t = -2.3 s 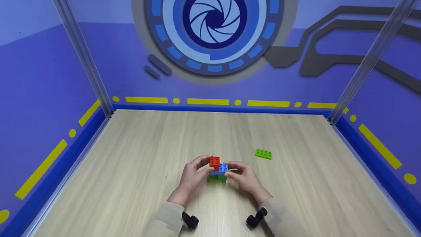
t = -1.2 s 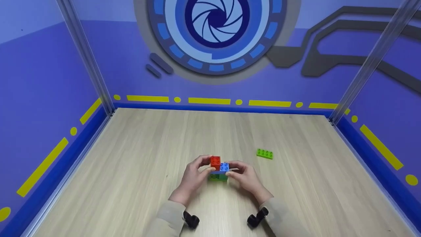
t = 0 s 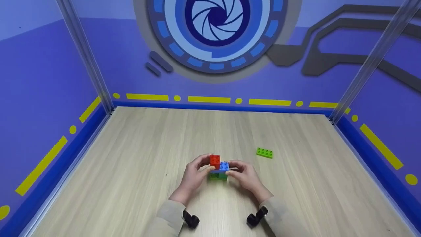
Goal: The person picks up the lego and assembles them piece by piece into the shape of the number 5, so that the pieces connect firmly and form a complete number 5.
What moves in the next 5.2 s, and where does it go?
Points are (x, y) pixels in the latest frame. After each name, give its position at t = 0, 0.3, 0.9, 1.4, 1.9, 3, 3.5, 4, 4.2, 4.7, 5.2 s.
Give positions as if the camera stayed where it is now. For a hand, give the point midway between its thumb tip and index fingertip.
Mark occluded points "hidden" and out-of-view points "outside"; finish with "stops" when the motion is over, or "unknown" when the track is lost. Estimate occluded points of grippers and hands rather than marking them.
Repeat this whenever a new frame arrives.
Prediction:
right hand: (228, 170) (228, 170) (228, 168) (228, 168) (227, 169) (228, 168) (228, 168) (228, 168) (228, 168) (229, 168) (235, 162)

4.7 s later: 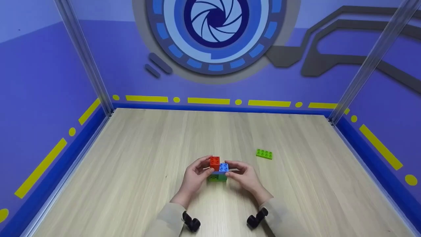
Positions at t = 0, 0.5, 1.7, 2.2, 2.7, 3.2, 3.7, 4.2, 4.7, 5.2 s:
lime green flat lego plate: (264, 154) (264, 154) (264, 154) (264, 154) (264, 155) (263, 155) (260, 154) (256, 155) (252, 155) (248, 153)
right hand: (228, 169) (235, 163) (271, 152) (270, 155) (269, 158) (268, 158) (265, 156) (262, 156) (259, 155) (255, 155)

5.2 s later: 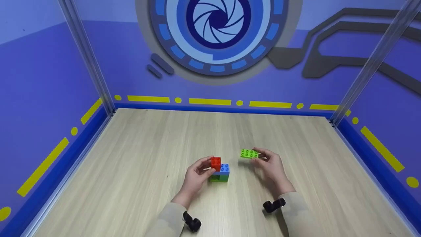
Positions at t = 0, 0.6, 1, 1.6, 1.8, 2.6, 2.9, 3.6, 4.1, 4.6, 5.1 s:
lime green flat lego plate: (249, 154) (241, 152) (234, 154) (226, 158) (224, 159) stops
right hand: (256, 155) (248, 154) (241, 156) (233, 160) (231, 161) stops

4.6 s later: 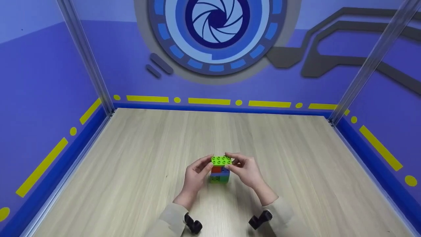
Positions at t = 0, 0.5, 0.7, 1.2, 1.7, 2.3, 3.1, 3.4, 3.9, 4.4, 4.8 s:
lime green flat lego plate: (221, 161) (222, 161) (222, 161) (221, 160) (222, 160) (221, 161) (221, 160) (220, 159) (218, 157) (218, 154) (217, 151)

